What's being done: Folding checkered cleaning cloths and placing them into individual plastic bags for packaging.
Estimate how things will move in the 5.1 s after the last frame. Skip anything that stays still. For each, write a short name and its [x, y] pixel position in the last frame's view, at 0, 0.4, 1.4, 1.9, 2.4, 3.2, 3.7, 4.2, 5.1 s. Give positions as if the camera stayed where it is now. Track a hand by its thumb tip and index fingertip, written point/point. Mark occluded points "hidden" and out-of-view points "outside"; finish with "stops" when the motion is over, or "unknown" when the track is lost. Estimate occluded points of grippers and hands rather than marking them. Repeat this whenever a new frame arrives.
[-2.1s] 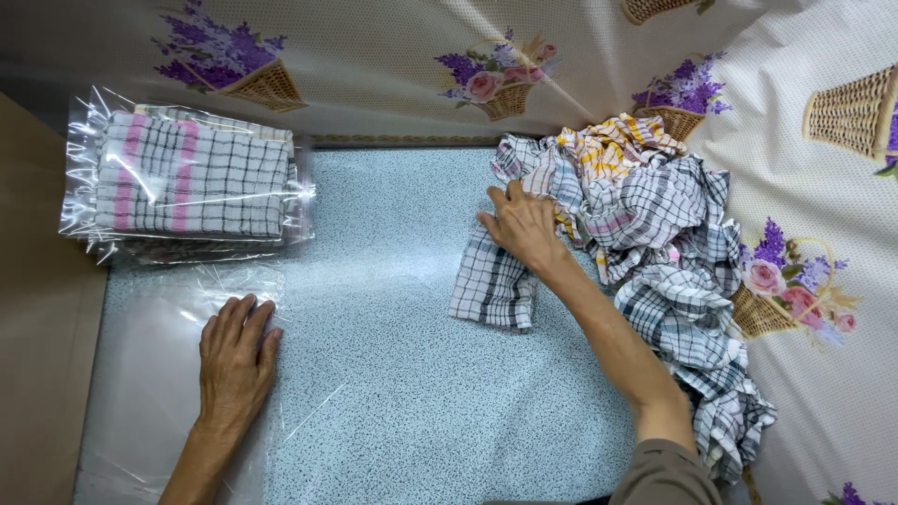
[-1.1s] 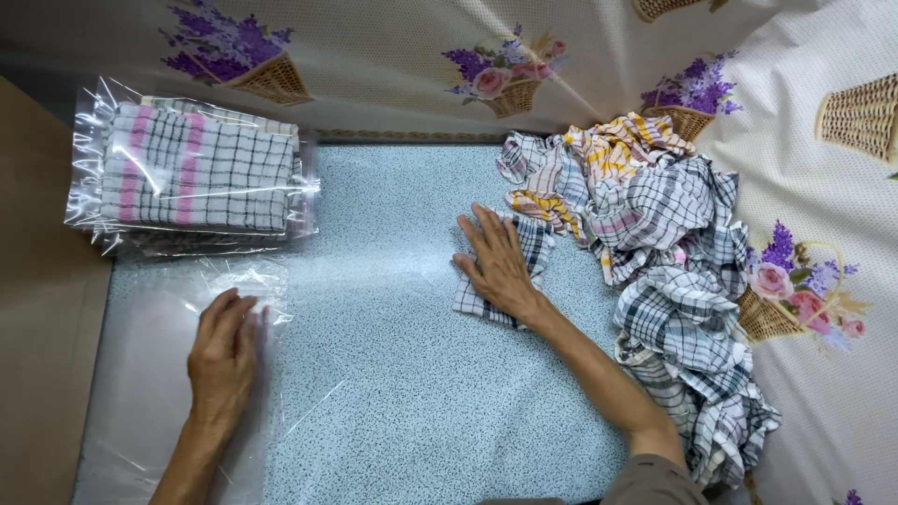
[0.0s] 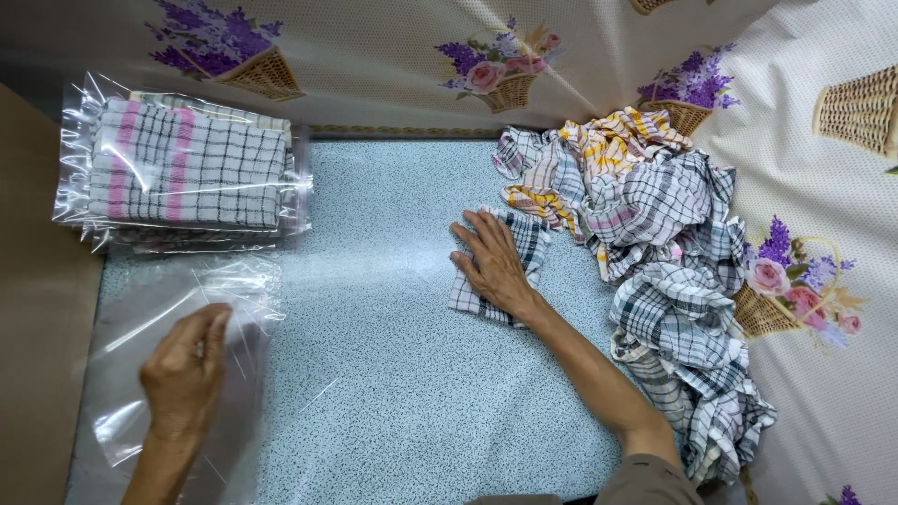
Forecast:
white and dark green checkered cloth: [501, 267] [501, 267] [525, 268] [549, 287] [550, 286] [550, 286] [545, 288] [490, 302] [474, 311]
clear plastic bag: [180, 362] [322, 313] [392, 265] [402, 255] [388, 246] [390, 242] [393, 243] [384, 239] [389, 244]
left hand: [229, 320]/[221, 309] [376, 288]/[386, 269] [437, 282]/[419, 239] [459, 280]/[457, 244] [459, 267]/[438, 245] [424, 245]/[422, 247] stops
right hand: [454, 256]/[453, 222] [452, 254]/[451, 229] [475, 258]/[475, 228] [485, 254]/[479, 236] [468, 278]/[465, 267] [453, 290]/[450, 273] [524, 259]/[525, 251] [449, 288]/[444, 281] [436, 313]/[427, 304]

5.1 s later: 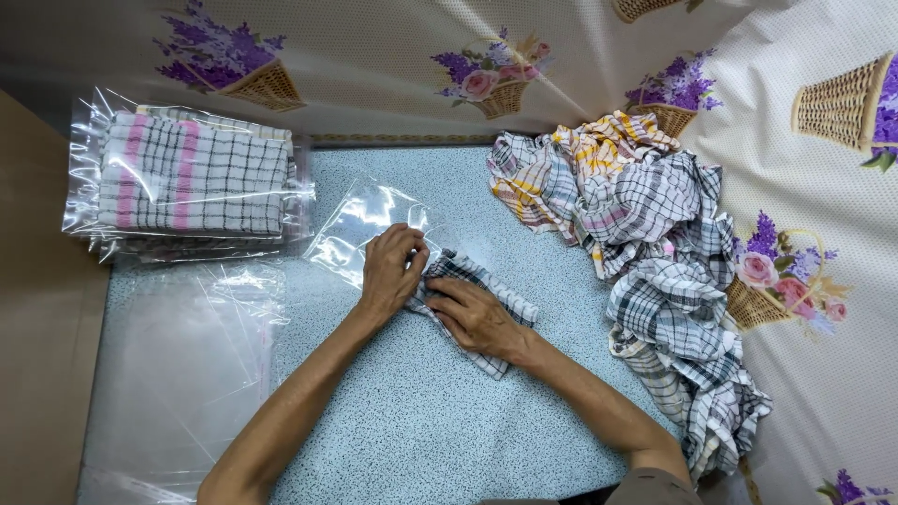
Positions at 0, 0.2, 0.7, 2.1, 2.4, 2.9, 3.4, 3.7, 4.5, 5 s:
white and dark green checkered cloth: [473, 310] [472, 310] [468, 313] [467, 306] [461, 296] [425, 271] [429, 264] [431, 270] [396, 237] [401, 237]
clear plastic bag: [389, 248] [389, 245] [390, 246] [395, 248] [403, 253] [394, 249] [397, 245] [403, 244] [390, 231] [397, 231]
left hand: [426, 253]/[422, 255] [428, 251]/[423, 256] [428, 252]/[425, 255] [441, 262]/[440, 258] [403, 233]/[398, 221] [385, 217]/[385, 206] [370, 211]/[373, 203] [348, 206]/[363, 193] [328, 206]/[349, 187] [350, 212]/[360, 195]
right hand: [436, 314]/[427, 305] [455, 287]/[444, 275] [431, 310]/[427, 293] [424, 324]/[425, 284] [423, 313]/[415, 276] [387, 285]/[377, 253] [399, 279]/[388, 243] [402, 281]/[389, 250] [363, 247]/[357, 215] [357, 249]/[356, 207]

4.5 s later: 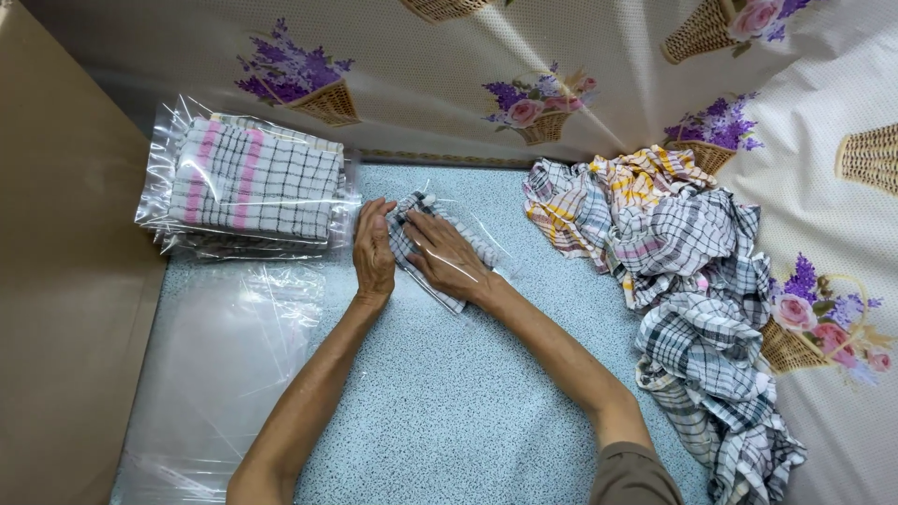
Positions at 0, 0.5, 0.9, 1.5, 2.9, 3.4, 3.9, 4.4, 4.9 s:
white and dark green checkered cloth: [438, 251] [442, 251] [444, 251] [445, 250] [443, 252] [451, 258] [459, 272] [488, 257] [465, 259]
clear plastic bag: [431, 245] [438, 246] [437, 247] [438, 248] [437, 249] [449, 258] [458, 276] [485, 257] [465, 259]
left hand: [377, 217]/[396, 201] [396, 225]/[405, 209] [403, 245]/[411, 219] [404, 244]/[415, 219] [406, 244]/[416, 222] [474, 281]/[466, 244] [464, 261]/[452, 232] [431, 234]/[435, 222] [381, 206]/[413, 212]
right hand: [405, 258]/[401, 228] [399, 260]/[400, 220] [414, 253]/[417, 214] [442, 282]/[443, 242] [462, 283]/[469, 247] [532, 268]/[530, 252] [504, 279]/[507, 255] [538, 272]/[535, 252] [526, 273]/[513, 256]

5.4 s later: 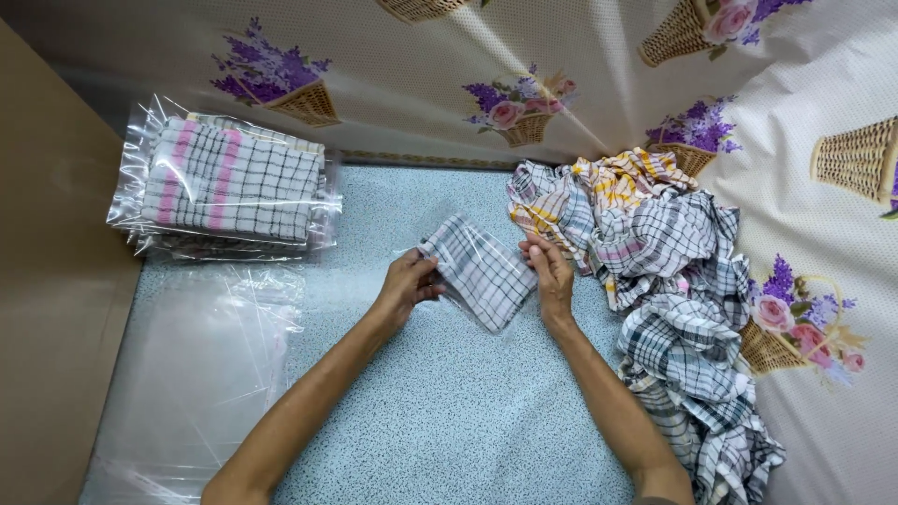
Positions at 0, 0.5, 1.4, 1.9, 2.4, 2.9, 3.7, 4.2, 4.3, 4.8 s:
white and dark green checkered cloth: [478, 272] [299, 146] [215, 159] [205, 162] [212, 162] [228, 175] stops
clear plastic bag: [476, 272] [292, 149] [206, 159] [195, 162] [203, 164] [221, 176] stops
left hand: [435, 261]/[437, 255] [241, 173]/[179, 167] [264, 173]/[235, 143] [260, 143]/[212, 114] [304, 150]/[270, 116] [379, 262]/[377, 232] [381, 348]/[367, 308] [382, 347]/[368, 306] [381, 348]/[367, 307] [344, 321]/[328, 289]

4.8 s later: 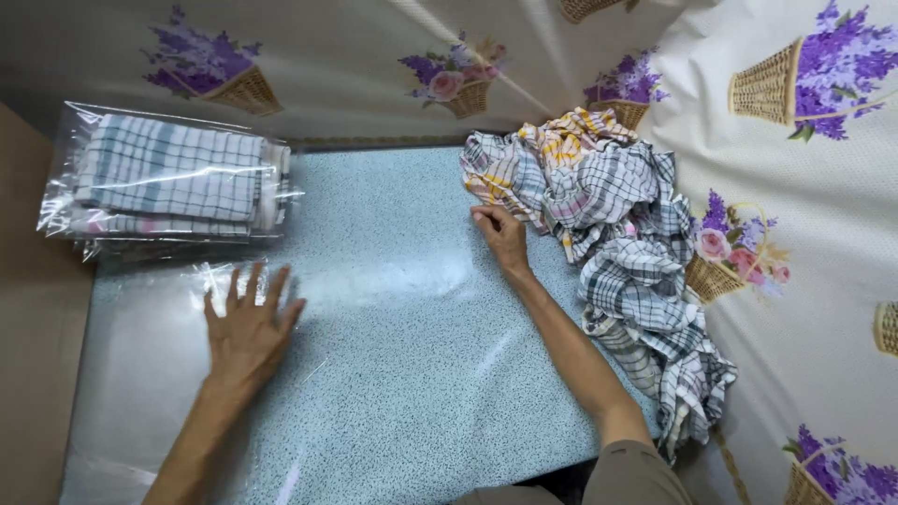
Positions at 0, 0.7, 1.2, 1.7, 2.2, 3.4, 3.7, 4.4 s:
clear plastic bag: [173, 375] [208, 361] [342, 276] [385, 254] stops
yellow and mauve striped cloth: [497, 189] [497, 189] [497, 189] [497, 189] [497, 189] [472, 224] [494, 227] [478, 256]
grey and pink checkered cloth: [497, 156] [497, 156] [497, 156] [497, 156] [497, 156] [444, 187] [446, 186] [510, 160]
left hand: [305, 297]/[287, 271] [279, 325]/[317, 287] [425, 288]/[463, 275] [453, 240]/[448, 215] [447, 263]/[442, 242] [428, 265]/[444, 260] [455, 264]/[461, 264] [445, 251]/[453, 256]
right hand: [474, 217]/[471, 211] [469, 225]/[464, 219] [470, 227]/[462, 220] [468, 246]/[457, 232] [499, 213]/[495, 195] [487, 220]/[467, 214] [534, 197]/[534, 196] [510, 204]/[513, 189]

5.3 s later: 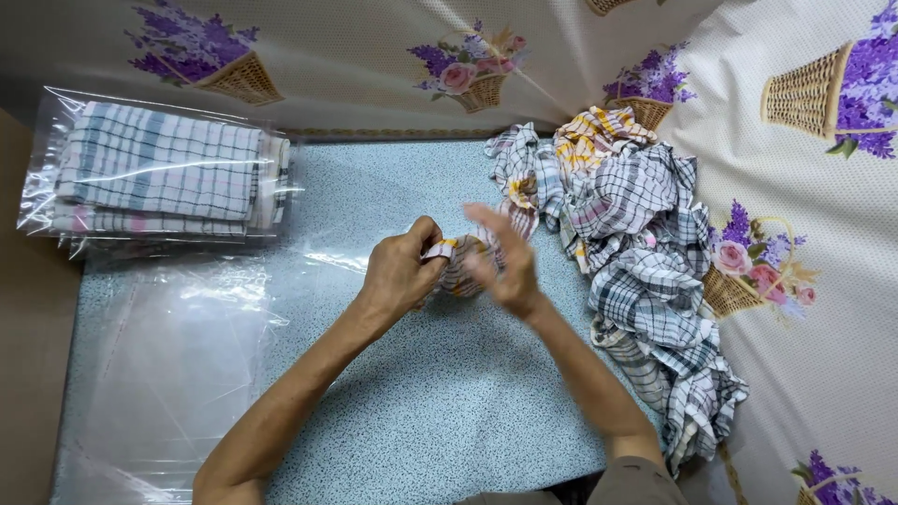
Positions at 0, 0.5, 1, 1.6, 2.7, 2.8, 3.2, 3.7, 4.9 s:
yellow and mauve striped cloth: [474, 255] [477, 246] [464, 446] [432, 286] [416, 266] [419, 257] [422, 255] [419, 243] [420, 248]
left hand: [441, 260]/[435, 251] [396, 276]/[398, 271] [285, 428]/[290, 461] [318, 201]/[320, 197] [437, 246]/[425, 213] stops
right hand: [462, 251]/[463, 209] [563, 208]/[549, 207] [842, 487]/[828, 494] [527, 221]/[518, 211] [443, 232]/[433, 219] [484, 198]/[476, 189] [521, 197]/[529, 160] [460, 197]/[466, 165] [462, 209]/[462, 185]

